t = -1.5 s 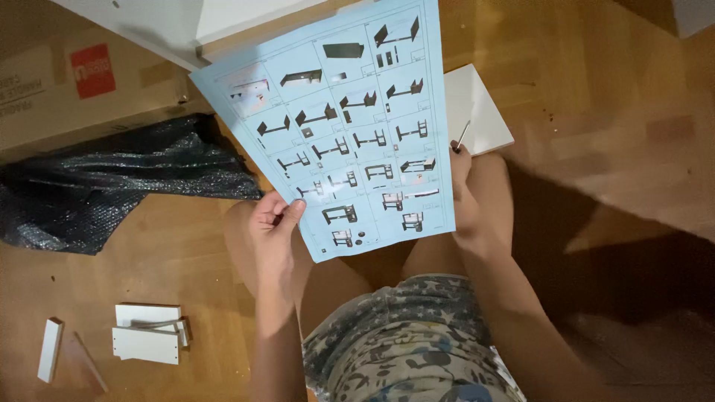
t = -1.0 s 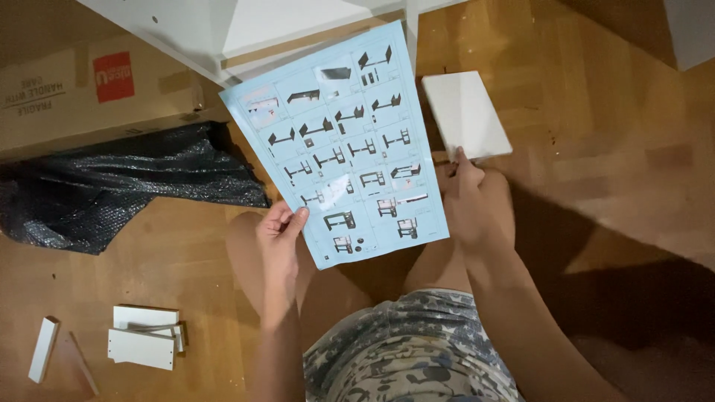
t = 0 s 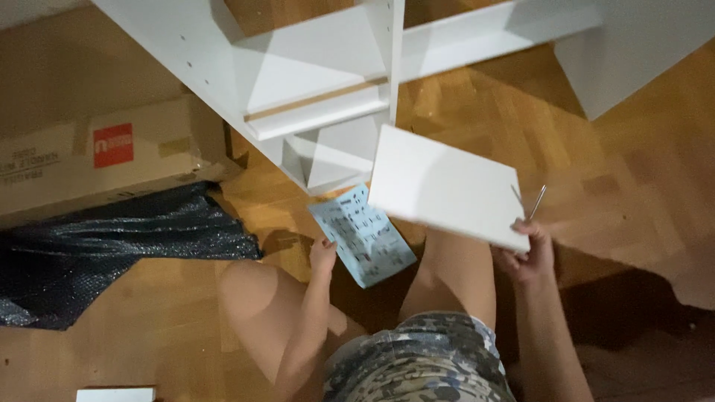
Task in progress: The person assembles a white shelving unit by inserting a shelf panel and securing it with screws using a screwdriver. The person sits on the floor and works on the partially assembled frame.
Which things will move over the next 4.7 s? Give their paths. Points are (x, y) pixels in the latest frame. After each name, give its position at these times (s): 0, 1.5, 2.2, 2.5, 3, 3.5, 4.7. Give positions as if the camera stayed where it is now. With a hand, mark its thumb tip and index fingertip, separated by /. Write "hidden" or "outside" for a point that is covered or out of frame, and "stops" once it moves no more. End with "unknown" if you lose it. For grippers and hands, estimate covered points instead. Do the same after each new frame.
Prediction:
light blue instruction sheet: (362, 234) (394, 228) stops
white shelf panel with red-brown back: (447, 186) (350, 161) (354, 197) (366, 177) (349, 135) (333, 95) (324, 22)
black-handled screwdriver: (531, 218) (455, 171) (458, 191) (464, 171) (455, 119) (475, 109) (466, 113)
left hand: (335, 243)/(328, 240) (279, 179)/(294, 168) (297, 177)/(301, 174) (294, 175)/(298, 164) (271, 189)/(291, 150) (319, 156)/(298, 139) (301, 77)/(302, 85)
right hand: (511, 225)/(503, 219) (434, 171)/(426, 178) (440, 198)/(430, 181) (437, 172)/(433, 160) (428, 120)/(424, 104) (451, 110)/(449, 92) (443, 110)/(434, 101)

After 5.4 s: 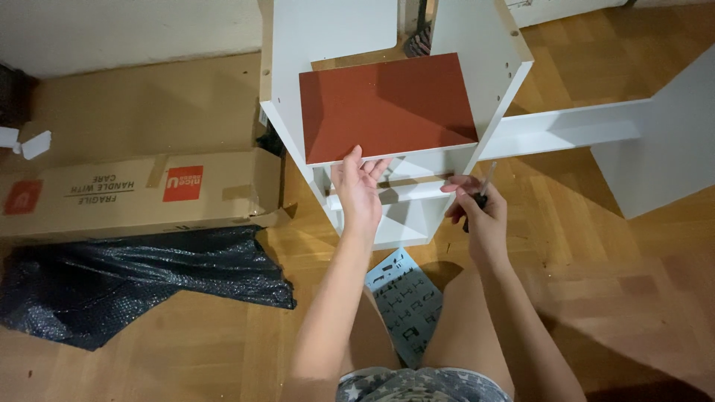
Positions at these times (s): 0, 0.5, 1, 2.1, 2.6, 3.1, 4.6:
white shelf panel with red-brown back: (387, 108) (380, 107) (375, 107) (377, 124) (379, 133) (380, 124) (385, 131)
black-handled screwdriver: (481, 195) (489, 195) (493, 197) (484, 176) (475, 183) (474, 187) (463, 168)
left hand: (356, 149)/(358, 149) (350, 147)/(351, 155) (346, 141)/(344, 142) (346, 161)/(341, 161) (351, 172)/(351, 170) (351, 159)/(347, 161) (352, 177)/(337, 168)
right hand: (462, 190)/(454, 182) (473, 188)/(466, 179) (474, 191)/(468, 182) (449, 179)/(483, 142) (457, 180)/(465, 165) (456, 171)/(483, 159) (431, 165)/(431, 166)

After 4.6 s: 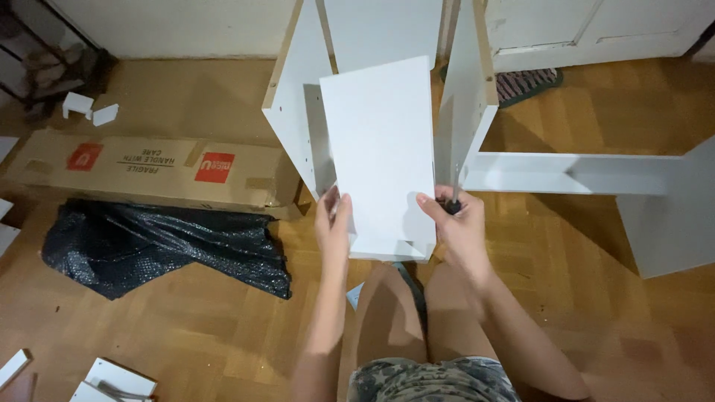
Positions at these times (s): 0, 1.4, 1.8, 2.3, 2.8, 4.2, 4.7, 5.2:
white shelf panel with red-brown back: (382, 159) (396, 204) (402, 214) (410, 218) (410, 212) (397, 145) (399, 176) (401, 156)
black-handled screwdriver: (450, 204) (463, 244) (461, 269) (470, 274) (457, 269) (428, 194) (429, 229) (433, 213)
left hand: (347, 197)/(336, 186) (314, 186)/(325, 186) (317, 188)/(331, 188) (322, 187)/(340, 186) (324, 178)/(340, 181) (341, 204)/(342, 187) (378, 224)/(378, 214) (372, 208)/(372, 194)
right hand: (420, 197)/(420, 198) (448, 224)/(441, 231) (453, 246)/(443, 257) (462, 251)/(445, 268) (459, 244)/(437, 258) (421, 174)/(414, 179) (421, 210)/(416, 211) (423, 194)/(416, 195)

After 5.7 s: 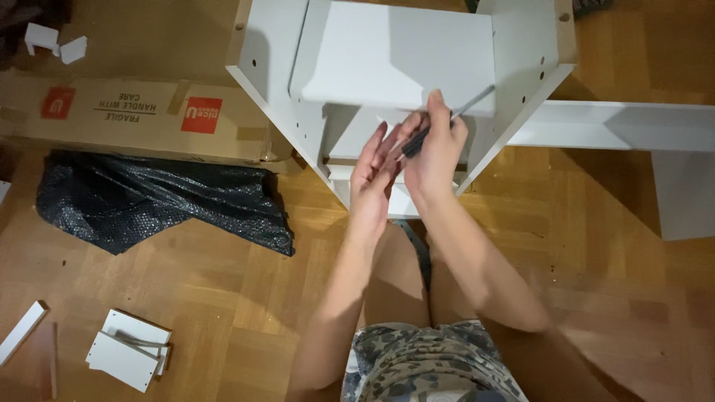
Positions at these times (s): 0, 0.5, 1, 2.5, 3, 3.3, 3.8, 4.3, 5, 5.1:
white shelf panel with red-brown back: (398, 58) (388, 25) (392, 78) (393, 67) (391, 78) (391, 84) (396, 93) (398, 93) (403, 89) (404, 89)
black-handled screwdriver: (445, 123) (448, 89) (441, 147) (441, 139) (440, 152) (446, 150) (442, 162) (440, 168) (450, 163) (450, 162)
left hand: (389, 161)/(381, 125) (365, 161)/(358, 130) (357, 144)/(357, 125) (361, 120)/(368, 116) (383, 128)/(387, 116) (399, 141)/(403, 131) (395, 145)/(400, 136) (380, 146)/(388, 145) (377, 137)/(388, 130) (376, 137)/(388, 129)
right hand: (436, 95)/(425, 114) (440, 56)/(432, 77) (428, 123)/(420, 137) (429, 116)/(420, 133) (439, 123)/(434, 133) (446, 125)/(445, 134) (442, 134)/(438, 144) (436, 143)/(425, 145) (443, 135)/(434, 145) (442, 134)/(434, 145)

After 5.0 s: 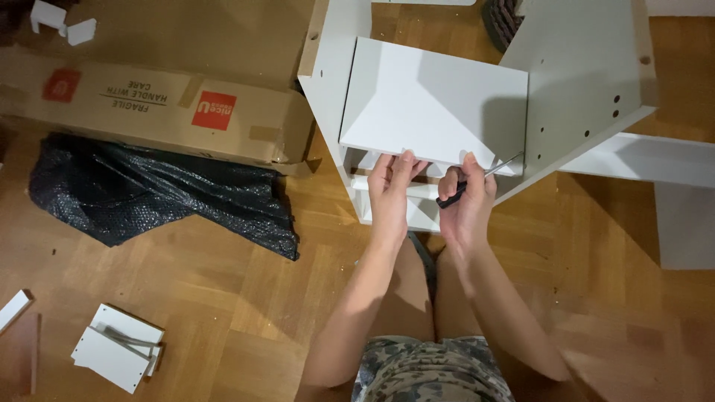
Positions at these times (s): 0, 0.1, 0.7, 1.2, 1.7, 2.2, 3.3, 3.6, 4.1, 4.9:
white shelf panel with red-brown back: (436, 106) (437, 106) (427, 118) (421, 129) (423, 149) (428, 161) (435, 111) stops
black-handled screwdriver: (476, 182) (477, 181) (469, 191) (466, 195) (464, 216) (467, 227) (471, 186) (471, 181) stops
left hand: (407, 151)/(417, 145) (405, 150)/(416, 144) (414, 173)/(420, 166) (420, 185)/(420, 178) (406, 190)/(412, 189) (397, 200)/(405, 198) (404, 153)/(408, 147) (402, 149)/(405, 148) (400, 148)/(400, 152) (399, 148)/(398, 157)
right hand: (471, 154)/(461, 162) (471, 153)/(462, 163) (467, 167)/(458, 172) (465, 172)/(463, 181) (462, 197)/(454, 199) (455, 207)/(448, 211) (462, 162)/(454, 173) (462, 156)/(454, 171) stops

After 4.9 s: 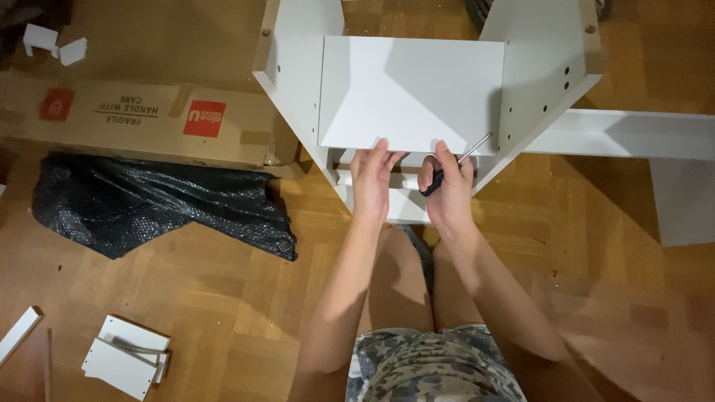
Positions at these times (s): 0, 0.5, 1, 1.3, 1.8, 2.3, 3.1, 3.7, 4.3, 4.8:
white shelf panel with red-brown back: (411, 95) (404, 95) (405, 95) (408, 92) (412, 93) (410, 95) (416, 94) (342, 147) (326, 152) (312, 156)
black-handled screwdriver: (455, 165) (466, 169) (467, 179) (462, 203) (466, 200) (473, 168) (517, 230) (524, 239) (515, 233) (504, 194)
left hand: (381, 139)/(382, 148) (376, 141)/(373, 138) (376, 140)/(372, 150) (376, 135)/(371, 153) (380, 138)/(377, 153) (378, 140)/(375, 158) (418, 139)/(402, 134) (361, 155)/(355, 149) (450, 228)/(452, 229) (436, 202)/(440, 201)
right hand: (441, 142)/(436, 157) (455, 150)/(435, 159) (454, 162)/(445, 157) (449, 189)/(442, 181) (451, 183)/(443, 174) (465, 144)/(459, 163) (499, 219)/(498, 217) (516, 237)/(517, 237) (515, 238)/(525, 228) (491, 191)/(490, 191)

